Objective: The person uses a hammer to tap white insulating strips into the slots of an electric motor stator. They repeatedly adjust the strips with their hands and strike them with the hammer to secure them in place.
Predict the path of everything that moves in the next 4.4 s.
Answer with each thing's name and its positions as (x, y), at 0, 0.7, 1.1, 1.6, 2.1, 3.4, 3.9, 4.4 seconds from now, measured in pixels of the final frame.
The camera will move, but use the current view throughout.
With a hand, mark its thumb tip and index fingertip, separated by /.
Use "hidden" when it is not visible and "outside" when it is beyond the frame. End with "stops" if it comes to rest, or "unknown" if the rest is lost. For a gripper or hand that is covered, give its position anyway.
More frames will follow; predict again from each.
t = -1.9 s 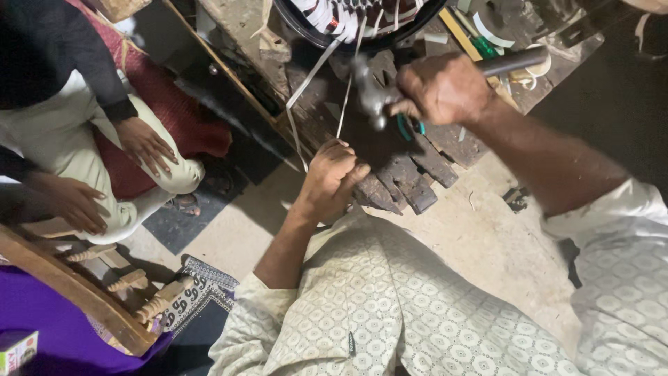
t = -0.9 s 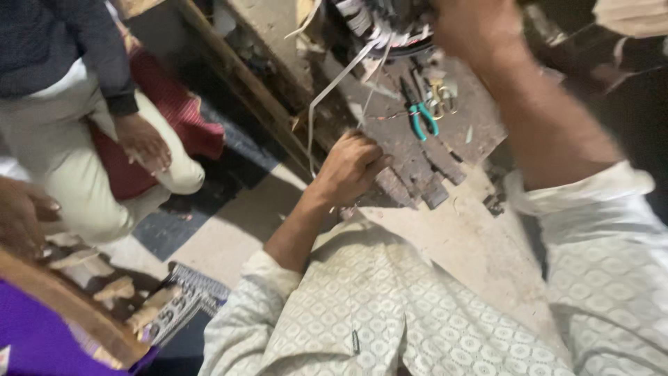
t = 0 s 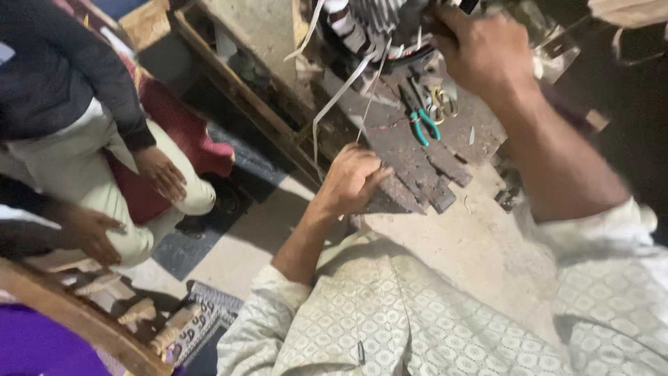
ball-peen hammer with dark handle: (444, 26) (457, 125) (448, 110) stops
long white insulating strip: (366, 110) (384, 114) (381, 122) (379, 115) (379, 109) (324, 106) (257, 141) (362, 180)
left hand: (391, 172)/(370, 177) (407, 183)/(388, 190) (420, 184)/(406, 193) (348, 77)/(347, 56) (353, 46)/(352, 22) (294, 150)/(259, 118) (91, 244)/(69, 237) (350, 202)/(342, 182)
right hand: (446, 43)/(450, 28) (451, 106)/(461, 94) (369, 120)/(368, 127) (378, 117)/(380, 128) (374, 119)/(384, 130) (372, 111)/(376, 126) (371, 122)/(368, 134) (380, 166)/(379, 170)

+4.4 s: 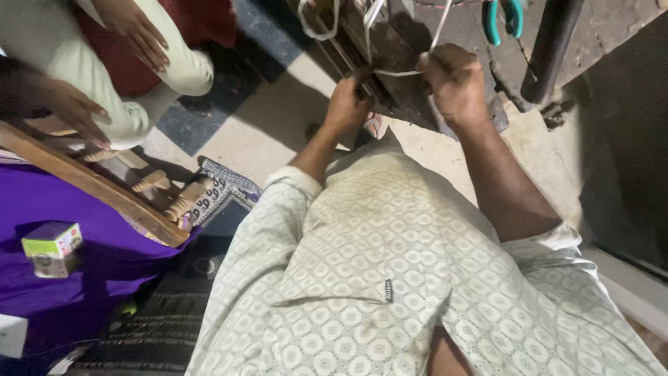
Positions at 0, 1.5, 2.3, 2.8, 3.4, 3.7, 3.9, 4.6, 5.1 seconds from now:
ball-peen hammer with dark handle: (553, 42) (553, 42) (553, 42) (553, 42) (553, 42) (553, 42) (553, 42) (553, 42) outside
long white insulating strip: (397, 73) (390, 107) (344, 23) outside (413, 46) (437, 82) (440, 90) (445, 48) outside
left hand: (375, 99)/(370, 70) outside (286, 148)/(281, 152) outside (413, 179)/(431, 158) (390, 264)/(408, 254) (394, 260)/(407, 250) (387, 170)/(393, 157) outside
right hand: (426, 57)/(423, 64) (436, 79)/(444, 94) (397, 77)/(396, 65) (405, 86)/(405, 79) outside outside outside (428, 29)/(419, 35) outside

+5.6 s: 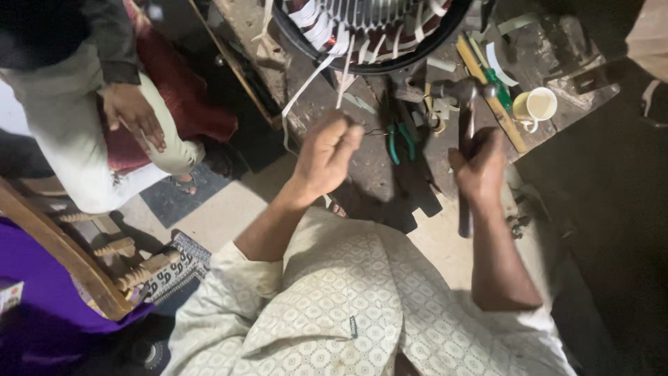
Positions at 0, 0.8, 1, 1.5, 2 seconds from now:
ball-peen hammer with dark handle: (466, 144) (434, 109) (428, 113) (447, 70) (415, 57)
long white insulating strip: (342, 89) (353, 88) (353, 86) (353, 99) (357, 108)
left hand: (370, 133)/(355, 146) (399, 140)/(390, 138) (401, 139)/(394, 135) (380, 150)/(365, 155) (371, 158)/(356, 165)
right hand: (451, 143)/(474, 129) (396, 110)/(422, 101) (390, 116)/(414, 105) (433, 81)/(452, 44) (419, 50)/(421, 21)

